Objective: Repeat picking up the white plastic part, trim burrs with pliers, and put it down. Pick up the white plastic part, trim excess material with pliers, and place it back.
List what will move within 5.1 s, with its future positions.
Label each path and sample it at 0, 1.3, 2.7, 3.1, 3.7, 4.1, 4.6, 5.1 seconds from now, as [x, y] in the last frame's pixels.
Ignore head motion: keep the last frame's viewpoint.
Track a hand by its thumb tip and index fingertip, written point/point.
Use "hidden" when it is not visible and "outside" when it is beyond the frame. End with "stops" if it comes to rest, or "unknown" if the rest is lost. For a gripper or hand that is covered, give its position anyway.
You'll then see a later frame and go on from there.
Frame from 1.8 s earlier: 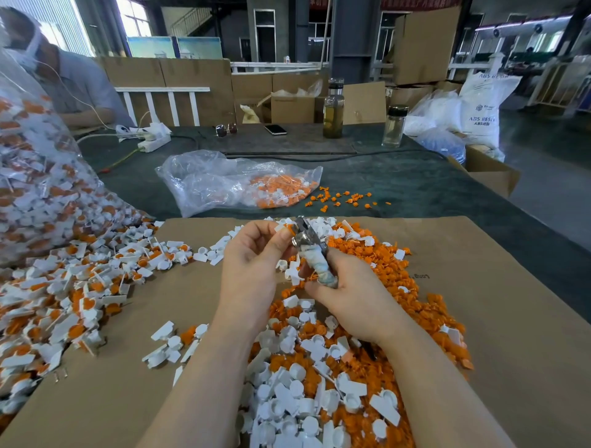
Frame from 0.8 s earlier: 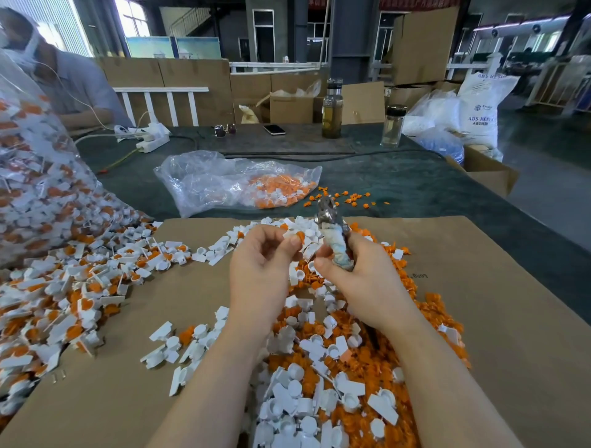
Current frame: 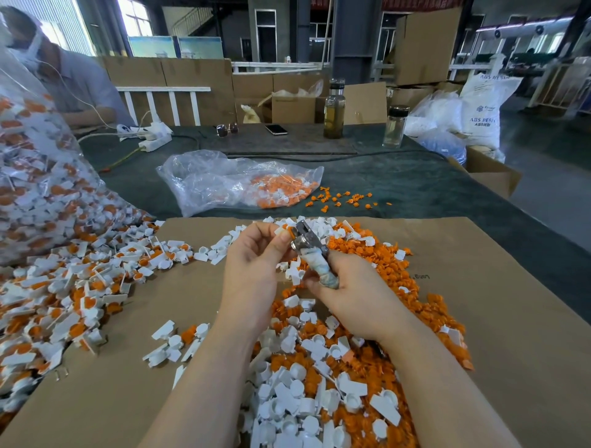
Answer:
pliers with taped red handles: [315, 257] [316, 255] [313, 259] [335, 239] [316, 260] [342, 215] [327, 219] [338, 212]
white plastic part: hidden hidden hidden [290, 277] [292, 283] [308, 252] [303, 249] [303, 247]
left hand: [286, 233]/[289, 238] [311, 264]/[305, 239] [312, 297]/[295, 261] [292, 285]/[299, 265] [299, 282]/[293, 272] [313, 259]/[307, 250] [316, 251]/[308, 250] [311, 251]/[307, 248]
right hand: [302, 276]/[306, 277] [301, 277]/[316, 266] [327, 284]/[334, 272] [339, 270]/[346, 264] [326, 287]/[332, 274] [329, 247]/[320, 240] [316, 250]/[315, 244] [320, 242]/[323, 238]

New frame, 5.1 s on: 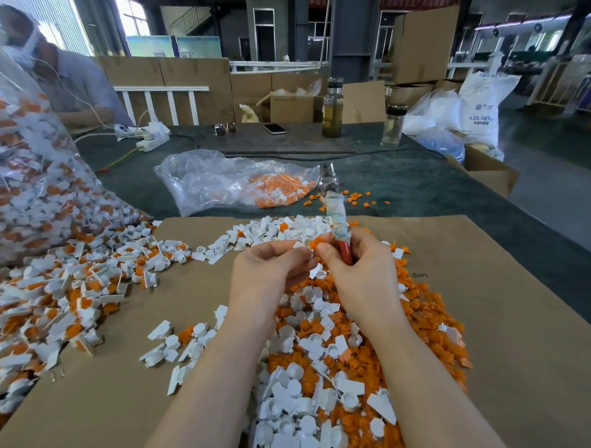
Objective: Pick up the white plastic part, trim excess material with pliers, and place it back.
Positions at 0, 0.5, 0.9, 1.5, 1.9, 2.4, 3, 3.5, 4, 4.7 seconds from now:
pliers with taped red handles: [335, 211] [335, 211] [332, 213] [331, 214] [325, 225] [308, 250] [303, 252] [339, 234] [332, 253] [320, 259]
white plastic part: [301, 246] [309, 242] [311, 243] [297, 238] [285, 234] [270, 228] [268, 229] [169, 254] hidden hidden
small orange plastic insert: [316, 243] [319, 239] [319, 240] [302, 238] [291, 233] [276, 227] [272, 229] [163, 255] hidden hidden
left hand: [309, 250]/[305, 247] [316, 249]/[311, 244] [319, 248]/[312, 243] [299, 240]/[295, 239] [287, 234]/[285, 234] [272, 231]/[272, 230] [268, 234]/[267, 232] [169, 254]/[181, 251] [133, 249]/[156, 246] [278, 271]/[272, 252]
right hand: [318, 240]/[321, 237] [319, 239]/[329, 232] [319, 243]/[326, 235] [318, 243]/[317, 241] [317, 259]/[317, 255] [306, 287]/[315, 263] [322, 290]/[311, 295] [341, 255]/[348, 270] [335, 273]/[347, 278] [330, 279]/[340, 280]

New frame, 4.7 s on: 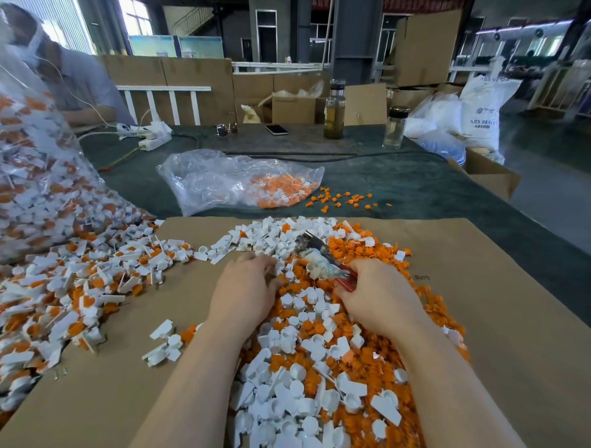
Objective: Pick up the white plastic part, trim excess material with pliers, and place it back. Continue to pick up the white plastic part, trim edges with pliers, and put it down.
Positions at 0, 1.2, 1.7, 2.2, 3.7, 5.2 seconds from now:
pliers with taped red handles: [322, 260] [330, 221] [335, 218] [331, 218] [321, 226] [308, 255]
white plastic part: hidden [303, 243] [310, 244] [312, 245] [306, 252] [276, 234]
small orange plastic insert: hidden [317, 248] [321, 242] [322, 243] hidden [280, 234]
left hand: [280, 272]/[274, 253] [307, 249]/[303, 237] [319, 251]/[312, 247] [320, 248]/[312, 244] [312, 250]/[309, 252] [277, 236]/[276, 234]
right hand: [332, 280]/[342, 281] [319, 246]/[327, 240] [323, 246]/[332, 240] [321, 245]/[328, 233] [317, 253]/[320, 237] [320, 290]/[312, 291]

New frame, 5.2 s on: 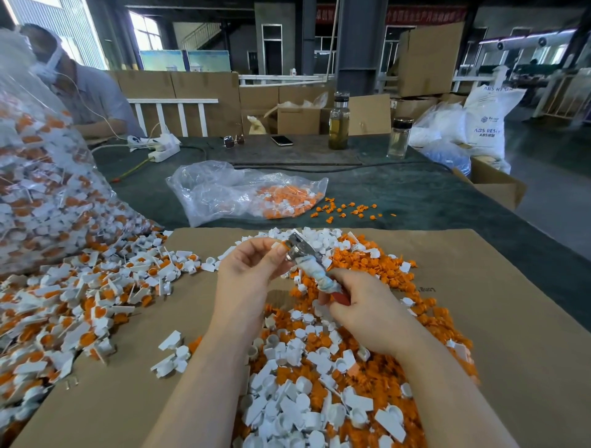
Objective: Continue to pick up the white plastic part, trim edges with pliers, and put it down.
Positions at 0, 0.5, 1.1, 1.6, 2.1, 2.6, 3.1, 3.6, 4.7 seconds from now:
pliers with taped red handles: [313, 267] [362, 236] [358, 252] [336, 273] [345, 261] [337, 268] [339, 257] [349, 236] [338, 235]
white plastic part: hidden hidden hidden hidden hidden hidden hidden [301, 261] [325, 268]
right hand: [325, 302]/[318, 303] [358, 261]/[363, 275] [361, 275]/[366, 286] [342, 295]/[350, 295] [351, 281]/[360, 287] [343, 285]/[351, 287] [342, 275]/[348, 280] [339, 263]/[339, 253] [327, 269]/[343, 255]

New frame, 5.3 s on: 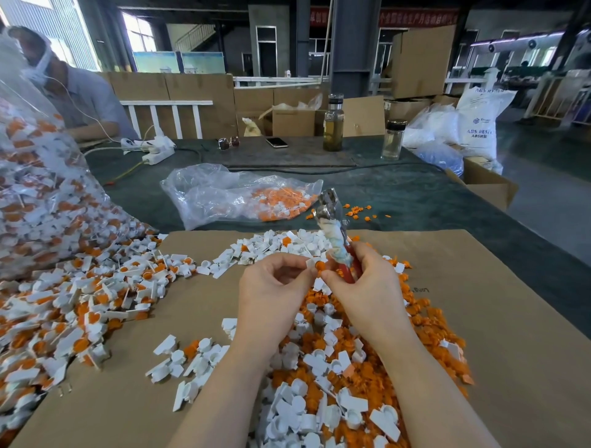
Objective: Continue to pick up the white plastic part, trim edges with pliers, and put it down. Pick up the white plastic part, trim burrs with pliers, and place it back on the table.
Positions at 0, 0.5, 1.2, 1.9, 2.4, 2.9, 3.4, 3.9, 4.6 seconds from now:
pliers with taped red handles: [334, 235] [328, 238] [324, 263] [308, 270] [317, 265] [351, 257] [370, 260] [345, 271] [354, 260]
white plastic part: [311, 264] [310, 266] [282, 251] [275, 247] [218, 246] hidden hidden hidden hidden
small orange plastic insert: [320, 266] [318, 269] [289, 251] [281, 248] [213, 248] hidden hidden hidden hidden
left hand: [317, 264]/[314, 264] [316, 262]/[309, 267] [286, 252]/[286, 253] [277, 248]/[280, 249] [218, 249]/[224, 246] [127, 255]/[129, 267] [288, 273]/[270, 272] [321, 295]/[290, 269] [313, 372]/[308, 281]
right hand: [320, 268]/[335, 241] [317, 270]/[328, 246] [319, 300]/[321, 282] [318, 304]/[307, 302] [322, 296]/[323, 294] [355, 278]/[362, 287] [379, 296]/[395, 279] [355, 302]/[364, 291] [358, 290]/[365, 288]

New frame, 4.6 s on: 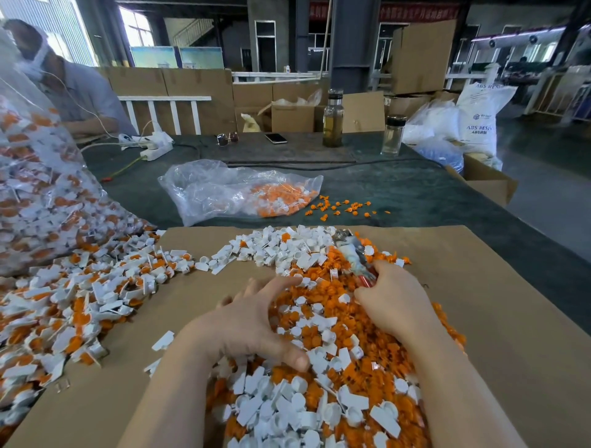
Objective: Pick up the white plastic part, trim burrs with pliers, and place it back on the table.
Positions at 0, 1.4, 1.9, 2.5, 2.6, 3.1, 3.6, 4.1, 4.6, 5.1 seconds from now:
pliers with taped red handles: [353, 256] [324, 255] [324, 259] [331, 263] [330, 262] [348, 229] [342, 224] [331, 226] [332, 228] [327, 228]
white plastic part: hidden hidden hidden [312, 299] [312, 294] [294, 266] [298, 255] [300, 255] [309, 253] [308, 254]
left hand: [312, 368]/[307, 277] [332, 267]/[327, 274] [330, 272]/[323, 275] [324, 298]/[322, 292] [322, 293]/[320, 289] [296, 266]/[307, 253] [295, 259]/[299, 242] [306, 259]/[303, 257] [312, 257]/[312, 254] [311, 256]/[310, 252]
right hand: [357, 286]/[364, 284] [337, 277]/[341, 270] [338, 277]/[330, 245] [339, 277]/[345, 271] [336, 276]/[344, 266] [332, 258]/[336, 261] [321, 254]/[324, 257] [315, 251]/[324, 248] [320, 253]/[328, 247] [317, 253]/[323, 245]

